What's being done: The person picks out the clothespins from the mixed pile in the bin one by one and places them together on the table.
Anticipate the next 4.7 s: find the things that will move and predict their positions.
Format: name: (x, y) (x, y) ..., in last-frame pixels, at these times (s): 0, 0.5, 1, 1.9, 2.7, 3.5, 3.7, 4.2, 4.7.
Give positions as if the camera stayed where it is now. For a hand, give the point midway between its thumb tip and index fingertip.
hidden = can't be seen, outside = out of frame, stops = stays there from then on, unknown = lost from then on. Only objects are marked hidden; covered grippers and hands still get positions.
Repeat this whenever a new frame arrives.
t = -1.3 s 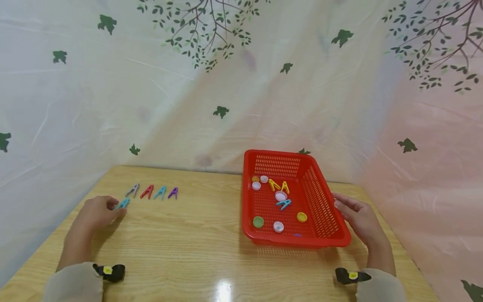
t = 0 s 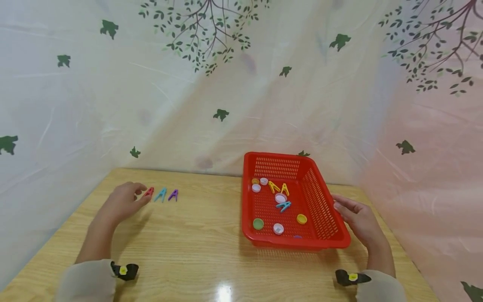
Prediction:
left hand: (150, 195) (165, 188) (175, 184) (208, 174) (255, 176) (280, 196) (281, 199) (283, 207) (284, 213)

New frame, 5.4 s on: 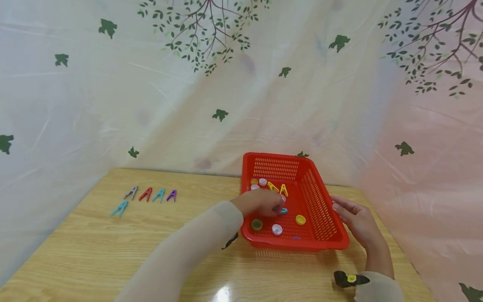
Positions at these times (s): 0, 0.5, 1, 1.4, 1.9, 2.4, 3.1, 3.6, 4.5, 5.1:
turquoise clothespin: (282, 211) (279, 212) (278, 212) (280, 210) (282, 203) (278, 194) (261, 188) (248, 183) (220, 186) (195, 189)
left hand: (278, 216) (281, 217) (280, 217) (280, 215) (283, 207) (279, 198) (261, 190) (247, 186) (220, 188) (196, 191)

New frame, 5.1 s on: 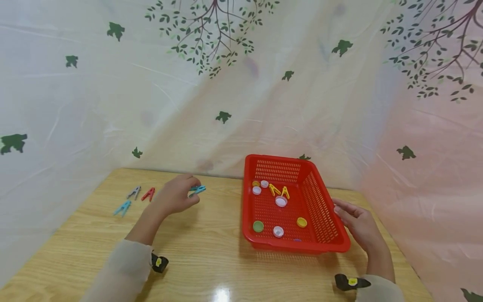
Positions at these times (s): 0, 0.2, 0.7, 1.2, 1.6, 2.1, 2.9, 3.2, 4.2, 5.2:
turquoise clothespin: (198, 190) (191, 191) (180, 196) (166, 194) (150, 195) (142, 198) (142, 206) stops
left hand: (199, 191) (191, 192) (181, 198) (169, 195) (154, 197) (145, 202) (142, 209) (142, 212) (144, 212) (146, 207)

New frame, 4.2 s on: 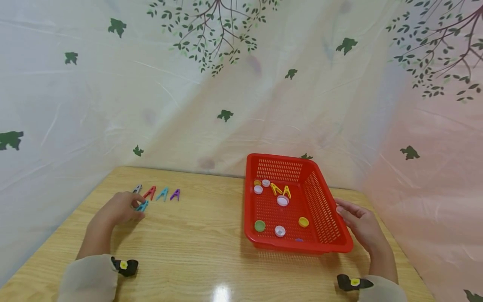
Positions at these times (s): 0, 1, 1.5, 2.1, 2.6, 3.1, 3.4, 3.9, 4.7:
left hand: (145, 210) (147, 205) (157, 197) (179, 180) (204, 173) (228, 172) (242, 171) (261, 170) (291, 175)

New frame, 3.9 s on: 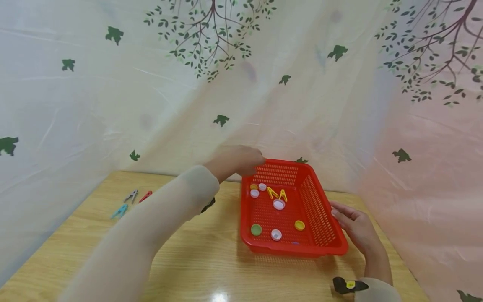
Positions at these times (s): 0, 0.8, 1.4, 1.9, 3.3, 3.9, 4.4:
yellow clothespin: (272, 193) (272, 193) (272, 193) (272, 193) hidden (274, 204) (276, 204)
left hand: (257, 174) (286, 178) (293, 178) (291, 189) (284, 208) (279, 200) (281, 205)

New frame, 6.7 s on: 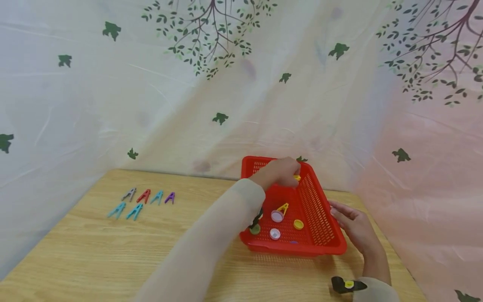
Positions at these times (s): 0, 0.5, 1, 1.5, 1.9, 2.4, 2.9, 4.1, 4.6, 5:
yellow clothespin: (297, 178) (292, 172) (281, 173) (271, 178) (258, 183) (241, 189) (224, 194) (167, 201) (156, 203) (151, 204)
left hand: (296, 183) (293, 177) (283, 178) (272, 182) (261, 188) (245, 192) (226, 196) (170, 203) (159, 205) (154, 206)

